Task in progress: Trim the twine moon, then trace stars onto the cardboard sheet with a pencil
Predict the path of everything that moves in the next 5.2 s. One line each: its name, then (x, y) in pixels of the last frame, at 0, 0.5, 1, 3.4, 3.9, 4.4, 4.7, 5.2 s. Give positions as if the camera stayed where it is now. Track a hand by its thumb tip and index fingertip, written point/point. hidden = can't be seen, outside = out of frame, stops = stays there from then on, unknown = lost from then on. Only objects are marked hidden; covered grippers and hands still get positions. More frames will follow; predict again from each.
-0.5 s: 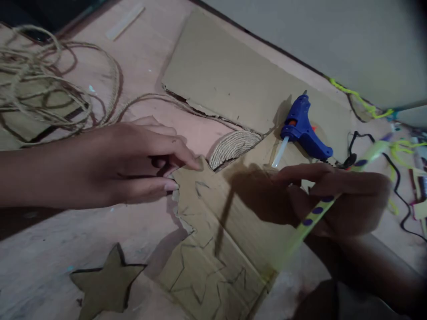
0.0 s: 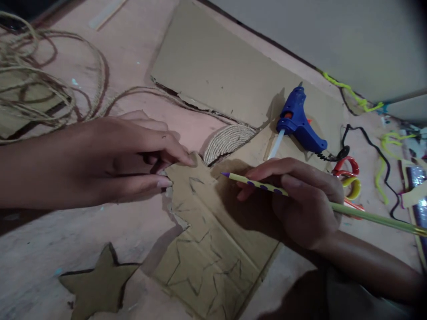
yellow-green pencil with purple dots: (324, 204) (318, 198) (315, 200) (317, 220) (325, 188) (330, 206) (278, 194) (285, 157)
cardboard sheet with traced stars: (242, 209) (242, 209) (242, 209) (240, 210) (236, 216) (237, 211) (232, 230) (237, 222)
blue glue gun: (298, 120) (298, 120) (298, 120) (303, 128) (305, 141) (308, 127) (320, 158) (320, 146)
left hand: (165, 177)/(187, 162) (165, 176)/(188, 159) (164, 178)/(186, 158) (169, 162)/(190, 146) (174, 154)/(185, 137) (174, 163)/(185, 144) (180, 174)/(191, 163) (179, 174)/(190, 161)
right hand: (273, 175)/(250, 179) (266, 181)/(252, 187) (264, 182)/(247, 194) (299, 175)/(265, 180) (227, 178)/(226, 183) (283, 172)/(270, 174) (229, 204)/(216, 170) (276, 181)/(263, 166)

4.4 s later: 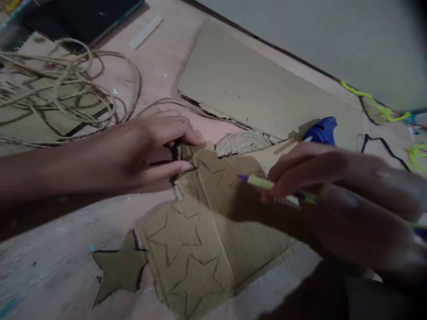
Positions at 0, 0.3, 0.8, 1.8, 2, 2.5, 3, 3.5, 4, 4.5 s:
yellow-green pencil with purple dots: (340, 207) (289, 196) (297, 161) (328, 219) (324, 214) (321, 217) (314, 222) (308, 224) (302, 222) (296, 231)
cardboard sheet with traced stars: (247, 212) (242, 230) (246, 223) (248, 229) (248, 226) (247, 225) (246, 225) (245, 226) (243, 224) (241, 223)
blue glue gun: (322, 134) (334, 166) (334, 153) stops
left hand: (190, 163)/(200, 146) (195, 173)/(205, 164) (194, 173)/(204, 162) (190, 175)/(212, 160) (190, 177)/(212, 162) (191, 174)/(211, 159) (192, 178)/(208, 162) (188, 166)/(208, 159) stops
right hand: (295, 174)/(282, 177) (242, 203)/(231, 171) (288, 184)/(276, 169) (241, 185)/(222, 205) (245, 180)/(227, 199) (242, 185)/(226, 206) (236, 191)/(223, 215) (232, 194)/(224, 220) (234, 192)/(221, 217) (222, 203)/(212, 222)

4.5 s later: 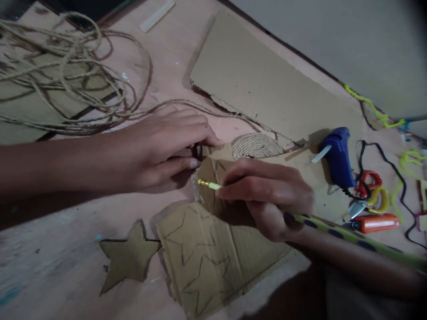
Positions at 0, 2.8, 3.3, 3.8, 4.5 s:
yellow-green pencil with purple dots: (311, 224) (302, 221) (312, 215) (311, 212) (313, 221)
left hand: (200, 159)/(217, 154) (196, 168)/(219, 152) (197, 174)/(217, 156) (196, 174)/(216, 154) (199, 171)/(216, 155)
right hand: (234, 196)/(223, 215) (239, 196)/(223, 215) (238, 197)/(238, 208) (241, 194)/(240, 218) (253, 190)/(246, 215)

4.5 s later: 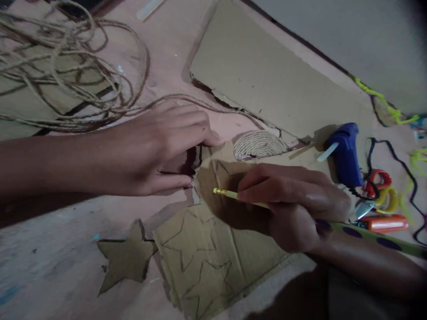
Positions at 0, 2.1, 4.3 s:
yellow-green pencil with purple dots: (322, 226) (353, 238) (323, 202)
cardboard sheet with traced stars: (252, 220) (262, 212) (263, 145)
left hand: (199, 170)/(217, 153) (191, 178)/(231, 161) (199, 213)/(208, 192)
right hand: (256, 191)/(248, 218) (321, 232)/(319, 225) (247, 198)/(245, 223)

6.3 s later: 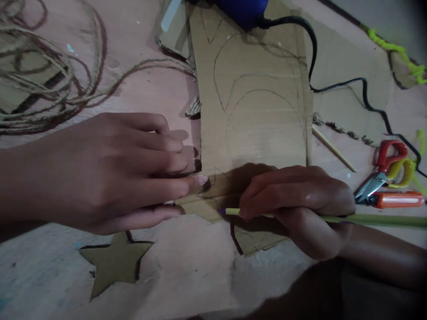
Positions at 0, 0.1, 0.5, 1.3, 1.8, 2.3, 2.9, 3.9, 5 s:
yellow-green pencil with purple dots: (328, 219) (328, 217) (328, 217) (333, 212) (346, 251) (340, 252) (340, 242) (373, 201) (398, 270)
cardboard sheet with traced stars: (254, 124) (253, 125) (253, 125) (253, 124) (256, 129) (254, 127) (254, 126) (254, 125) (236, 168)
left hand: (176, 210)/(200, 183) (176, 210)/(200, 183) (175, 210)/(199, 183) (176, 210)/(200, 183) (178, 206)/(203, 185) (178, 206)/(202, 183) (171, 208)/(200, 186) (177, 213)/(208, 194) (166, 104)/(191, 104)
right hand: (256, 204)/(245, 231) (260, 201)/(248, 226) (261, 202)/(247, 227) (263, 203)/(256, 230) (268, 230)/(247, 245) (265, 228)/(242, 242) (267, 214)/(247, 228) (318, 171)/(302, 166) (311, 206)/(277, 230)

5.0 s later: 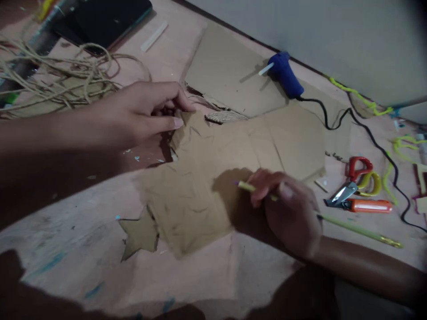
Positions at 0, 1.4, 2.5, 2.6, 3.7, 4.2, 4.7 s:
yellow-green pencil with purple dots: (319, 216) (289, 155) (272, 153) (272, 151) (290, 118) (320, 190) (341, 178)
cardboard sheet with traced stars: (234, 169) (247, 215) (241, 213) (241, 212) (243, 217) (247, 231) (242, 205)
left hand: (189, 124)/(204, 124) (196, 168)/(207, 159) (195, 165)/(207, 162) (196, 165)/(206, 159) (187, 172)/(216, 163) (189, 170)/(199, 173) (187, 155)/(215, 154)
right hand: (277, 186)/(260, 206) (230, 175)/(230, 196) (217, 169)/(223, 193) (217, 171)/(226, 193) (257, 141)/(262, 117) (280, 166)/(306, 162) (316, 139)/(275, 155)

